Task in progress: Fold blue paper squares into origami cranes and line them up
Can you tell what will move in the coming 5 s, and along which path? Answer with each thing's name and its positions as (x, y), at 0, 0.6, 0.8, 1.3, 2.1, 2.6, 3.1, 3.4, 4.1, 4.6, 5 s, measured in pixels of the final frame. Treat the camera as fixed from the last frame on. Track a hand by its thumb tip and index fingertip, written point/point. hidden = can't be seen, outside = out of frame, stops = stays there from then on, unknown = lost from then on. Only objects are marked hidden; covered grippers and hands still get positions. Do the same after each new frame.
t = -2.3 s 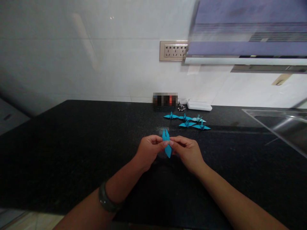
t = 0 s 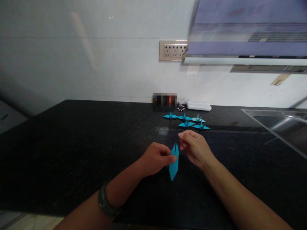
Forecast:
blue folded origami paper: (174, 162) (171, 158) (171, 158) (172, 160) (173, 146) (173, 146) (175, 147) (175, 147) (175, 148) (176, 149) (173, 145)
left hand: (178, 157)/(170, 163) (173, 153)/(170, 158) (173, 153)/(170, 159) (176, 156)/(172, 160) (174, 150)/(173, 154) (174, 149)/(175, 154) (176, 150)/(177, 155) (176, 150)/(177, 154) (176, 151)/(177, 156) (177, 152)/(177, 157) (174, 148)/(174, 153)
right hand: (179, 134)/(183, 139) (168, 150)/(171, 151) (168, 149)/(171, 152) (168, 148)/(173, 152) (172, 145)/(175, 148) (172, 145)/(174, 148) (172, 141)/(174, 146) (172, 140)/(174, 144) (174, 137)/(173, 142) (180, 132)/(177, 137) (173, 141)/(175, 145)

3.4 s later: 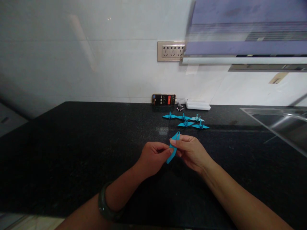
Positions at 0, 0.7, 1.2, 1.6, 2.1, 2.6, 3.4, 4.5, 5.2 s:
blue folded origami paper: (174, 148) (174, 149) (175, 149) (172, 146) (175, 141) (169, 143) (167, 144) (169, 145) (169, 145)
left hand: (175, 150)/(176, 155) (175, 152)/(176, 156) (176, 153)/(176, 158) (173, 148)/(173, 153) (175, 151)/(174, 157) (171, 147)/(171, 153) (166, 143)/(166, 141) (166, 147)/(169, 140) (169, 150)/(169, 144)
right hand: (171, 141)/(173, 145) (173, 138)/(172, 143) (178, 133)/(176, 138) (172, 141)/(174, 146) (177, 134)/(183, 143) (170, 143)/(170, 148) (170, 146)/(171, 142) (174, 147)/(170, 142) (173, 145)/(171, 146)

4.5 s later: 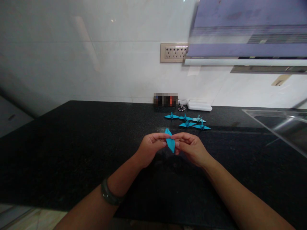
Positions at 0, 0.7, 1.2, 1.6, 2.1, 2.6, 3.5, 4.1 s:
blue folded origami paper: (170, 141) (171, 142) (170, 145) (168, 143) (169, 144) (168, 145) (168, 148) (168, 149)
left hand: (168, 143)/(170, 137) (171, 146)/(171, 140) (172, 145)/(169, 144) (169, 140)/(167, 142) (169, 141)/(167, 141) (168, 140)/(164, 133) (169, 139)/(167, 147) (169, 140)/(167, 148)
right hand: (175, 143)/(171, 139) (174, 141)/(172, 143) (172, 142)/(173, 146) (172, 142)/(171, 143) (171, 141)/(171, 143) (170, 140)/(169, 143) (167, 148)/(170, 151) (165, 151)/(170, 155)

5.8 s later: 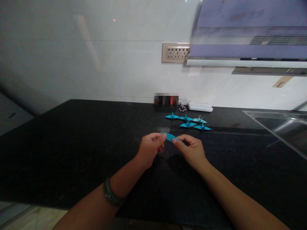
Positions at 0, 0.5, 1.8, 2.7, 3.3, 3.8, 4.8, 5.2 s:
blue folded origami paper: (170, 138) (167, 141) (170, 147) (172, 152) (172, 151) (174, 153) (170, 146) (170, 146)
left hand: (166, 135)/(166, 141) (167, 136)/(168, 144) (174, 148)/(171, 150) (175, 152)/(172, 154) (174, 150)/(170, 153) (176, 152)/(172, 155) (173, 145)/(169, 148) (173, 145)/(169, 147)
right hand: (174, 141)/(174, 144) (171, 149)/(169, 144) (173, 141)/(174, 148) (175, 138)/(178, 144) (171, 145)/(175, 148) (176, 139)/(182, 144) (172, 142)/(176, 149) (172, 141)/(175, 148)

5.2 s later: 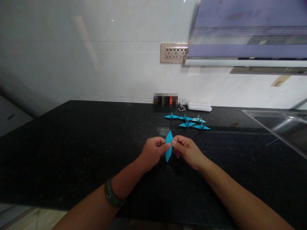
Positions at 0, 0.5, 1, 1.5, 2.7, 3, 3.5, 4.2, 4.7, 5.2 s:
blue folded origami paper: (169, 146) (168, 145) (168, 145) (172, 149) (173, 152) (172, 152) (173, 153) (170, 147) (169, 144) (168, 138)
left hand: (172, 145)/(169, 148) (170, 142)/(168, 147) (171, 142)/(168, 147) (174, 148)/(171, 152) (175, 151)/(173, 155) (175, 150)/(172, 154) (176, 152)/(173, 156) (171, 144)/(168, 139) (167, 142)/(168, 139) (169, 146)/(169, 144)
right hand: (171, 141)/(174, 148) (171, 142)/(173, 151) (171, 141)/(172, 147) (177, 136)/(177, 140) (176, 135)/(175, 145) (176, 136)/(179, 146) (174, 138)/(176, 146) (173, 141)/(175, 147) (174, 146)/(169, 143) (174, 145)/(170, 144)

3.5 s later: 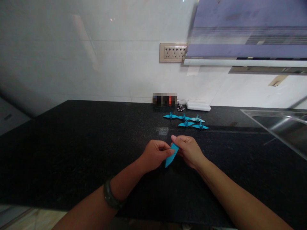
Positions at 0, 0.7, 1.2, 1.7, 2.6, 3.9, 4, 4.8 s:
blue folded origami paper: (172, 153) (169, 146) (168, 144) (167, 138) (168, 137) (166, 140) stops
left hand: (175, 151)/(172, 155) (170, 143)/(167, 139) (165, 142)/(167, 139) (168, 146)/(167, 143) (168, 142)/(166, 141) (167, 140)/(165, 144) stops
right hand: (173, 137)/(175, 145) (171, 140)/(174, 146) (173, 145)/(168, 142) (172, 145)/(169, 144) (169, 141)/(170, 143) (164, 147)/(166, 150) (164, 147)/(166, 151) (165, 146)/(166, 153)

